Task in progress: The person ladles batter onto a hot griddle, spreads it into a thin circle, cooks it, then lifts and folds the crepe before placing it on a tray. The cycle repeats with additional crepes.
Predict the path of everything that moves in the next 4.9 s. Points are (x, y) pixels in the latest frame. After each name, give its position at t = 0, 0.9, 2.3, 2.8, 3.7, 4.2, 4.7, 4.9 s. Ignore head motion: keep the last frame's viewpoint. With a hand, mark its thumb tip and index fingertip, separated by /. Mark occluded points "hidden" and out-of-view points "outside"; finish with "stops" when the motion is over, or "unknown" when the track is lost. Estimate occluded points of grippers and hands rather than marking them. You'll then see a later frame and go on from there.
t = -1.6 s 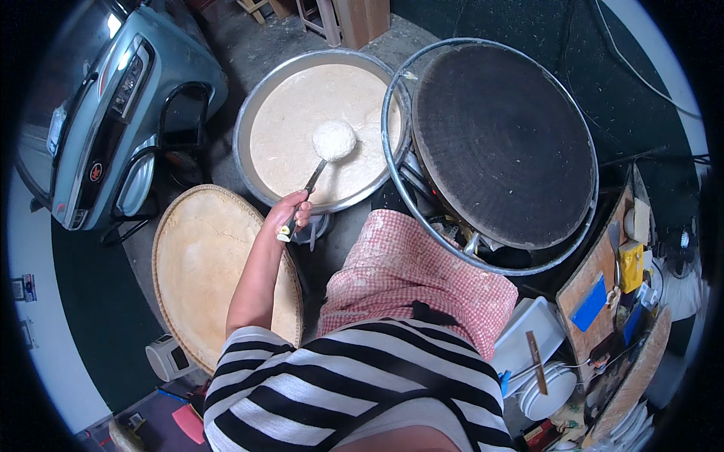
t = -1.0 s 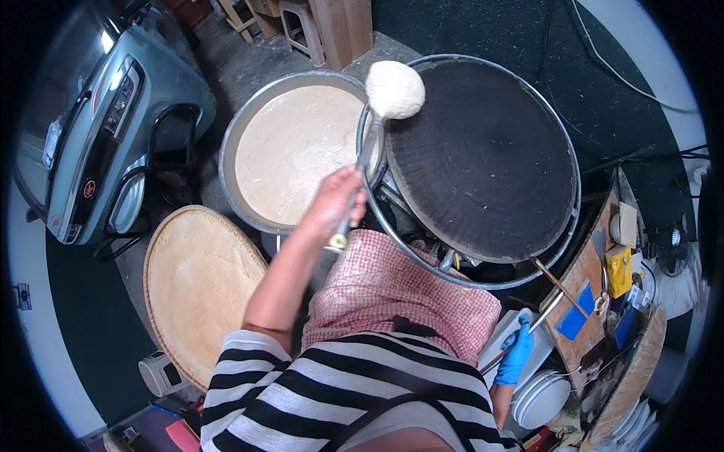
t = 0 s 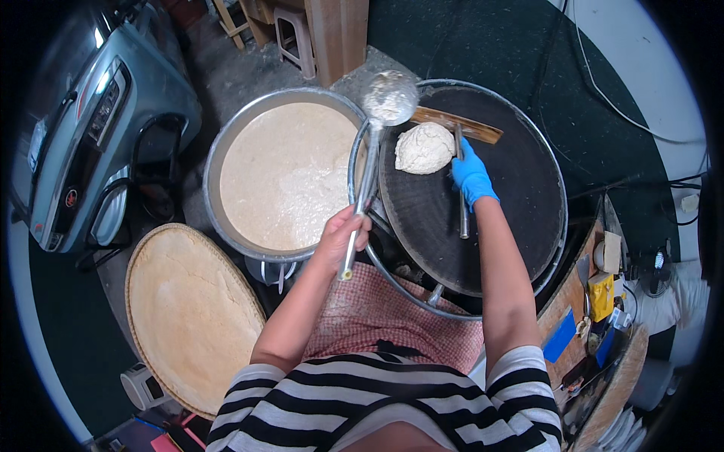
metal ladle: (376, 138) (295, 225) stops
wooden T-shaped spreader with metal handle: (459, 145) (434, 192) (434, 207) (438, 210) (440, 210) (436, 208) (434, 215) (473, 246)
left hand: (359, 218)/(368, 204) (302, 267)/(289, 257) (354, 193)/(341, 188) (392, 269)/(389, 270) (385, 266)/(387, 267) (361, 223)/(366, 227) (385, 263)/(386, 266) (375, 246)/(376, 250)
right hand: (458, 160)/(462, 137) (447, 229)/(445, 199) (454, 247)/(449, 216) (455, 252)/(450, 220) (458, 254)/(454, 222) (454, 250)/(450, 218) (453, 256)/(448, 224) (480, 279)/(477, 246)

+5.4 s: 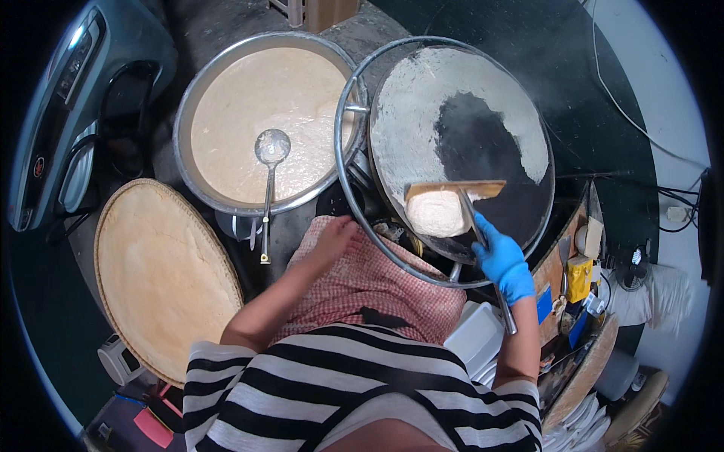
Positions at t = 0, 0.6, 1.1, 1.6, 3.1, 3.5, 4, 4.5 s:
wooden T-shaped spreader with metal handle: (468, 207) (440, 168) (435, 166) (429, 166) (460, 136) (462, 118) (471, 134) (480, 155)
left hand: (354, 221)/(356, 220) (348, 170)/(348, 178) (365, 221)/(366, 222) (336, 165)/(340, 171) (353, 216)/(356, 217) (328, 158)/(334, 163) (338, 199)/(347, 203) (356, 214)/(359, 219)
right hand: (472, 242)/(472, 207) (453, 214)/(452, 180) (448, 211)/(446, 179) (442, 211)/(441, 178) (496, 154)/(481, 136) (486, 151)/(483, 134) (491, 166)/(488, 148) (497, 187)/(496, 167)

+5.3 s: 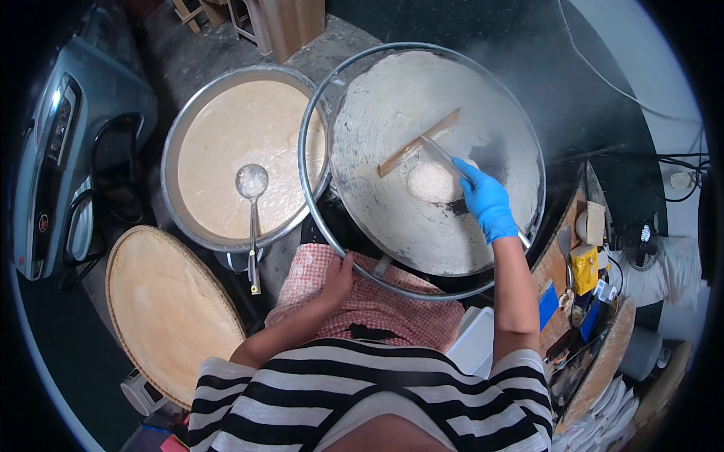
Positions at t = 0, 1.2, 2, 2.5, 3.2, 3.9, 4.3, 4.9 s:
wooden T-shaped spreader with metal handle: (437, 151) (461, 181) (460, 173) (449, 230) (448, 217) (384, 202) (376, 220) (326, 208)
round rotating griddle with metal ring: (433, 164) (432, 164) (432, 165) (434, 165) (432, 163) (432, 165) (448, 173) (443, 174)
left hand: (344, 250)/(350, 255) (321, 218)/(325, 223) (339, 241)/(344, 245) (327, 215)/(330, 221) (353, 257)/(355, 256) (378, 271)/(380, 273) (390, 266)/(394, 262) (350, 266)/(356, 255)
right hand: (470, 185)/(465, 165) (487, 207)/(481, 188) (473, 214)/(473, 189) (454, 275)/(460, 249) (475, 229)/(469, 220) (412, 243)/(410, 226) (481, 299)/(498, 287) (530, 303)/(545, 304)

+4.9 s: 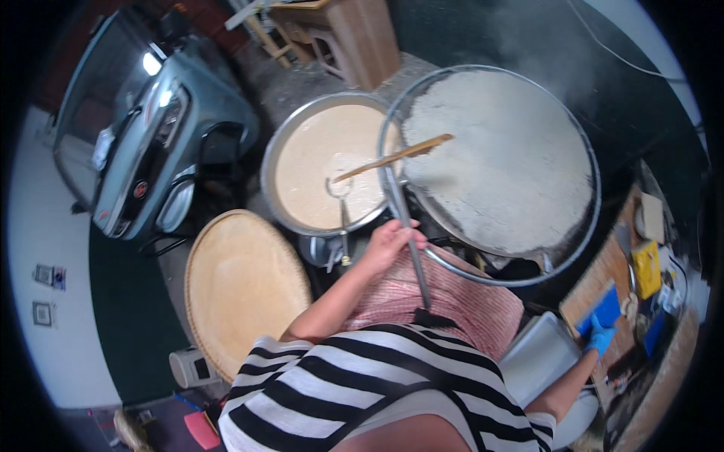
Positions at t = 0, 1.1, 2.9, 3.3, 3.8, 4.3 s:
wooden T-shaped spreader with metal handle: (394, 181) (380, 186) (371, 194) (371, 192) (381, 189) (396, 190)
blue scraper with metal edge: (598, 312) (536, 237) (487, 149) (525, 161) (515, 178) (477, 248)
left hand: (411, 229)/(418, 224) (362, 214)/(393, 230) (358, 216)/(377, 234) (358, 217)/(378, 235) (367, 214)/(387, 233) (378, 221)/(397, 239)
right hand: (595, 315)/(610, 317) (543, 238)/(545, 233) (513, 161)/(501, 149) (540, 179)/(531, 163) (535, 199)/(523, 178) (481, 256)/(477, 238)

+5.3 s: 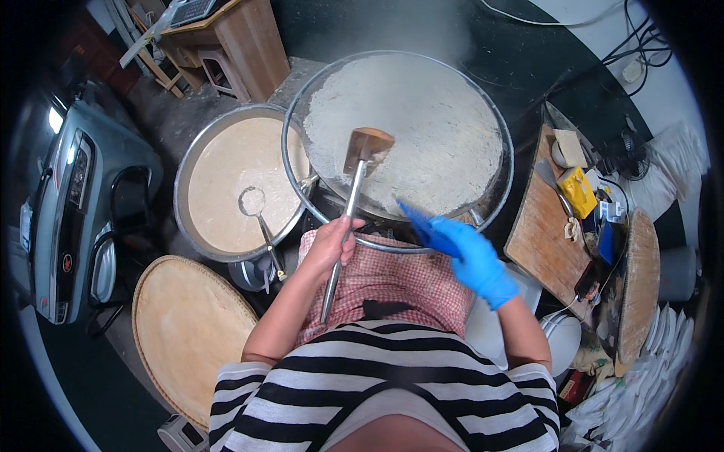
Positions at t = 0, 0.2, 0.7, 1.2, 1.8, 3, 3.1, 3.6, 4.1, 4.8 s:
wooden T-shaped spreader with metal handle: (360, 172) (382, 174) (418, 186) (352, 178) (349, 178) (328, 182) (327, 182) (310, 185) (319, 185) (288, 194)
blue scraper with metal edge: (425, 228) (458, 200) (446, 213) (439, 236) (423, 222) (467, 210) (460, 222) (485, 179) (452, 224) (434, 192)
left hand: (346, 215)/(362, 227) (366, 215)/(378, 227) (392, 224)/(404, 238) (342, 219)/(360, 230) (338, 222)/(357, 231) (327, 221)/(345, 230) (326, 222)/(345, 230) (313, 227)/(331, 232) (318, 225)/(335, 231) (292, 234)/(310, 237)
right hand: (456, 250)/(438, 223) (493, 229)/(471, 196) (472, 227)/(456, 206) (442, 249)/(435, 229) (438, 243)/(427, 220) (471, 223)/(463, 206) (463, 235)/(454, 218) (492, 199)/(488, 178) (453, 241)/(445, 219) (431, 201)/(422, 187)

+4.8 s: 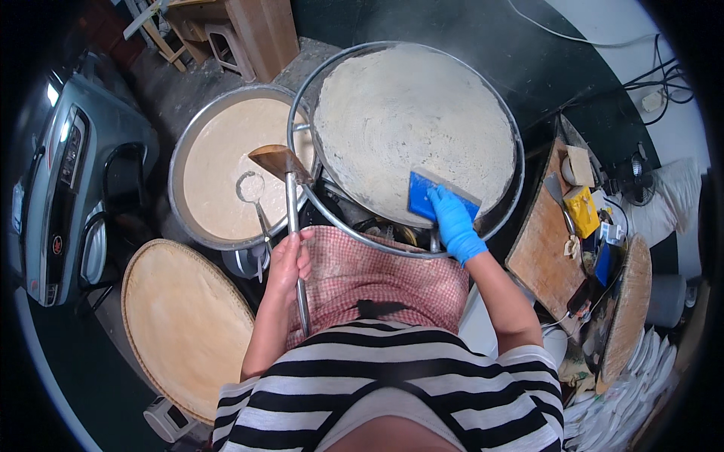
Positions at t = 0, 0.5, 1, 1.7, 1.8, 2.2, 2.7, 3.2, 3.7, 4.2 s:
wooden T-shaped spreader with metal handle: (290, 184) (285, 186) (294, 183) (306, 182) (308, 181) (306, 203) (388, 154) (521, 267) (489, 316) (489, 316)
blue scraper with metal edge: (442, 197) (377, 148) (400, 211) (419, 241) (421, 223) (395, 237) (454, 252) (494, 322) (484, 337) (478, 344)
left hand: (293, 232)/(313, 235) (287, 234)/(307, 237) (293, 231)/(312, 234) (304, 231)/(322, 235) (302, 233)/(323, 236) (287, 240)/(322, 252) (377, 214)/(392, 210) (477, 313)/(485, 304) (364, 251)/(368, 252) (350, 232)/(352, 236)
right hand: (439, 206)/(431, 191) (391, 154)/(375, 144) (400, 219)/(390, 208) (416, 247)/(409, 228) (418, 236)/(411, 218) (422, 254)/(405, 230) (469, 253)/(454, 241) (509, 331)/(498, 316) (492, 340)/(476, 337) (486, 349)/(472, 341)

